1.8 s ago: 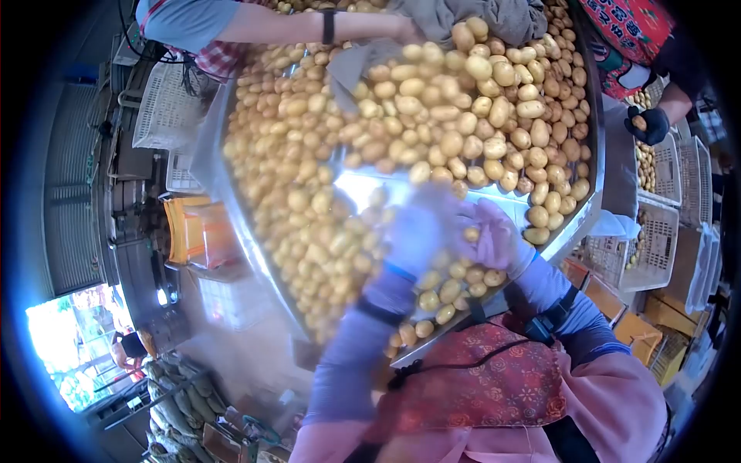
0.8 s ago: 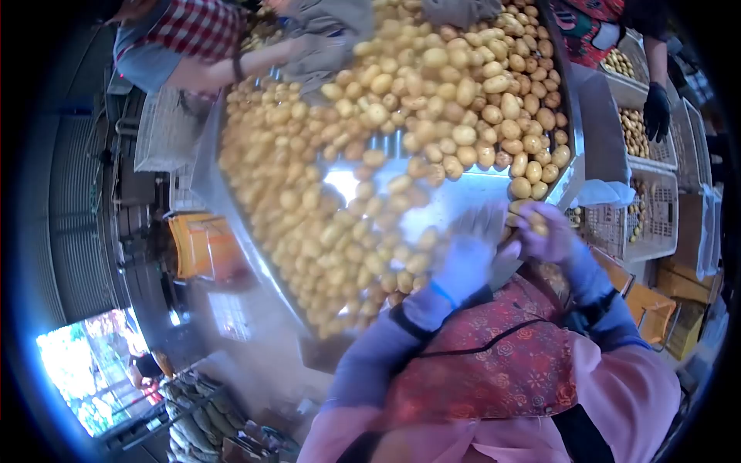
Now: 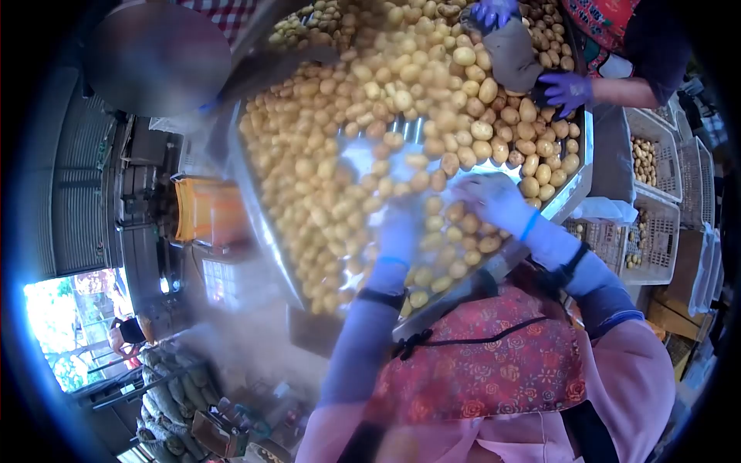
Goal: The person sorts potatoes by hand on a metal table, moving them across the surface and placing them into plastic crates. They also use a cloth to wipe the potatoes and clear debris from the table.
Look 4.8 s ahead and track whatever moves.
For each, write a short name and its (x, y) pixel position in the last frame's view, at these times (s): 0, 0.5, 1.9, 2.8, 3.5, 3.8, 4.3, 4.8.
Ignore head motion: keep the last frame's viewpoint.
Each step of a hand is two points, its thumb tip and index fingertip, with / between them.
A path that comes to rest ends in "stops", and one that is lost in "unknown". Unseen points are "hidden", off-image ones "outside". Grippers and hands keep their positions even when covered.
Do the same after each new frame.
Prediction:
left hand: (415, 217)/(405, 201) (415, 223)/(406, 209) (478, 155)/(475, 150) (409, 259)/(390, 232) (401, 281)/(377, 255) (438, 233)/(431, 208) (441, 200)/(436, 179) (520, 248)/(517, 204)
right hand: (472, 206)/(458, 193) (445, 208)/(432, 188) (502, 172)/(485, 155) (652, 282)/(652, 268) (473, 240)/(461, 217) (466, 192)/(461, 169) (455, 173)/(454, 173) (590, 199)/(573, 194)

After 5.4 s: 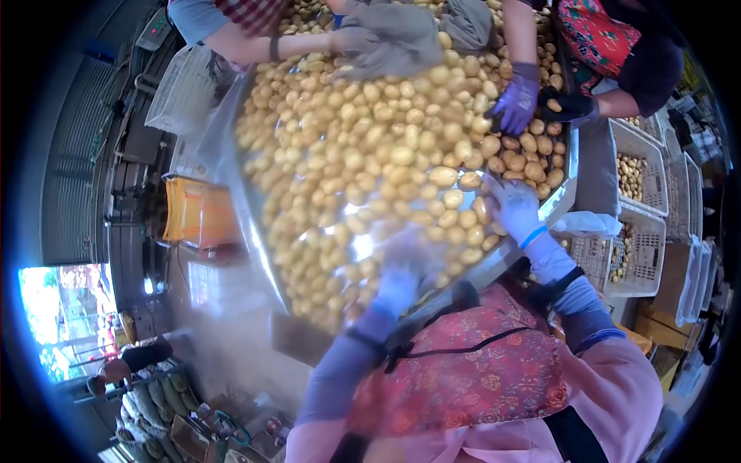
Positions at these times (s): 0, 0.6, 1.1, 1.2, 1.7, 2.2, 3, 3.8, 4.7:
left hand: (419, 270)/(409, 239) (351, 240)/(322, 226) (367, 282)/(344, 257) (372, 270)/(346, 248) (370, 189)/(346, 156) (394, 197)/(364, 171) (394, 238)/(370, 212) (381, 267)/(363, 241) (434, 212)/(425, 188)
right hand: (493, 203)/(488, 182) (581, 276)/(577, 260) (437, 256)/(416, 233) (417, 254)/(395, 235) (412, 166)/(401, 140) (359, 127)/(364, 120) (654, 188)/(671, 180) (407, 253)/(397, 244) (465, 219)/(456, 197)

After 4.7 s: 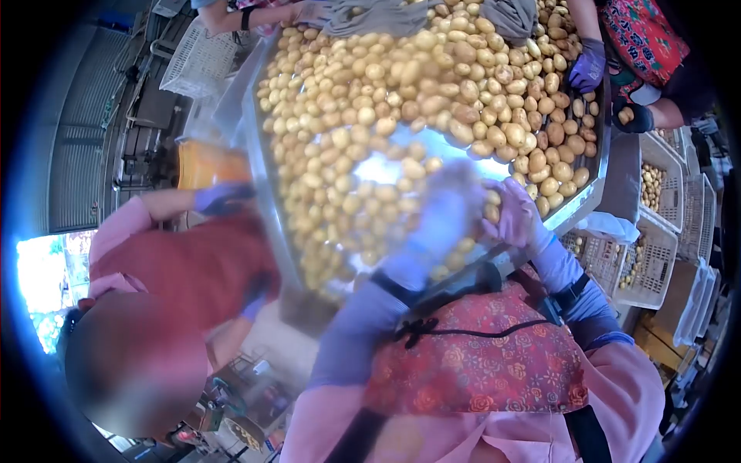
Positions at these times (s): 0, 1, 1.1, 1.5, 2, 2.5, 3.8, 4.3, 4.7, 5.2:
left hand: (468, 192)/(460, 166) (393, 238)/(373, 215) (398, 241)/(382, 212) (445, 205)/(427, 175) (438, 231)/(428, 205) (488, 216)/(476, 186) (506, 193)/(503, 177) (497, 226)/(495, 202) (520, 226)/(511, 197) (407, 242)/(385, 217)
right hand: (500, 203)/(491, 179) (447, 269)/(425, 255) (473, 226)/(459, 210) (472, 162)/(470, 133) (451, 214)/(444, 202) (597, 201)/(612, 177) (692, 205)/(675, 184) (652, 210)/(635, 192) (557, 212)/(536, 207) (548, 219)/(540, 193)

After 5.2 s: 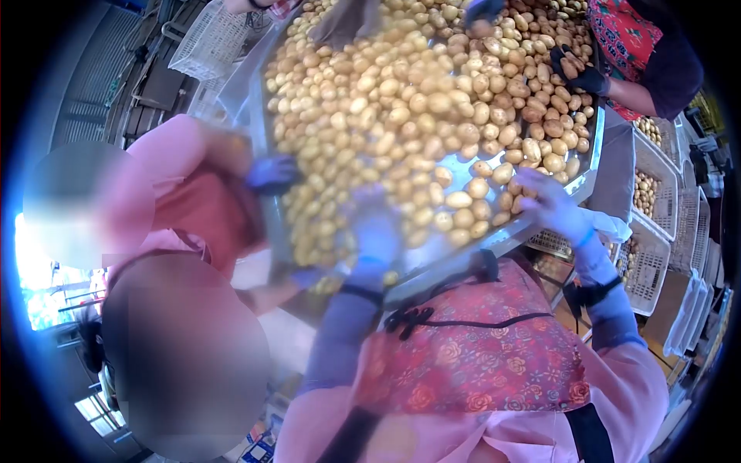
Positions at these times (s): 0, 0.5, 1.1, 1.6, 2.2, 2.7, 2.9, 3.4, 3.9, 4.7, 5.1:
handful of potatoes: hidden hidden hidden hidden hidden hidden hidden hidden hidden (513, 190) (592, 296)
left hand: (397, 220)/(377, 194) (370, 230)/(353, 207) (407, 245)/(397, 212) (397, 216)/(387, 185) (368, 203)/(345, 180) (415, 241)/(410, 209) (411, 228)/(394, 200) (413, 197)/(397, 176) (375, 228)/(356, 203) (438, 143)/(438, 134) (413, 257)/(419, 228)
right hand: (536, 200)/(529, 176) (415, 265)/(396, 256) (452, 196)/(437, 170) (423, 245)/(414, 232) (536, 202)/(545, 170) (486, 172)/(477, 160) (452, 177)/(443, 168) (619, 184)/(636, 168) (446, 246)/(425, 224) (514, 172)/(499, 168) (585, 283)/(582, 271)

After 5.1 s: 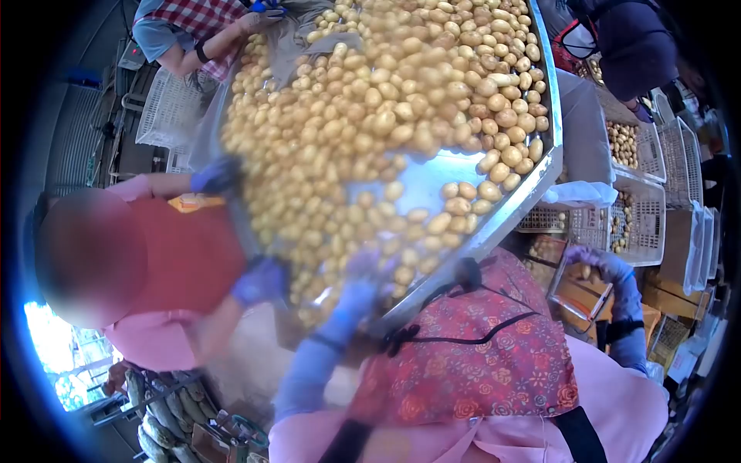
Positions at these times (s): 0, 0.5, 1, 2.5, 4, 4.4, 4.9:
handful of potatoes: hidden hidden (456, 198) (625, 161) hidden hidden hidden
handful of potatoes: hidden hidden hidden hidden hidden (455, 203) (526, 206)
left hand: (395, 282)/(393, 254) (375, 282)/(354, 258) (388, 190)/(382, 175) (396, 263)/(386, 232) (356, 231)/(351, 215) (390, 206)/(376, 187) (439, 250)/(432, 216)
right hand: (576, 262)/(571, 250) (429, 186)/(421, 173) (446, 177)/(439, 174) (623, 161)/(609, 150) (419, 208)/(402, 190) (454, 205)/(447, 186) (541, 187)/(527, 183)

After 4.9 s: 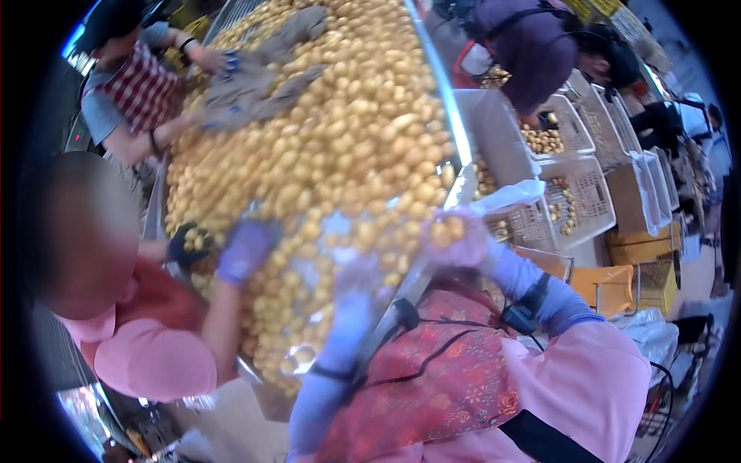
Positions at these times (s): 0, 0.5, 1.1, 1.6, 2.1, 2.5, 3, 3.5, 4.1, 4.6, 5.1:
handful of potatoes: hidden hidden hidden hidden hidden hidden hidden (393, 169) (412, 214) hidden hidden
left hand: (380, 294)/(365, 266) (358, 316)/(336, 294) (321, 253)/(309, 241) (414, 265)/(413, 244) (330, 295)/(302, 285) (336, 316)/(309, 298) (343, 208)/(334, 195) (340, 228)/(333, 211) (406, 229)/(396, 200) (370, 309)/(357, 283) (349, 322)/(327, 301)
right hand: (454, 210)/(441, 210) (370, 250)/(363, 245) (352, 246)/(347, 252) (420, 249)/(403, 243) (454, 204)/(445, 192) (405, 198)/(400, 188) (397, 198)/(399, 189) (386, 182)/(379, 167) (424, 204)/(412, 202) (497, 157)/(489, 146) (376, 237)/(368, 224)

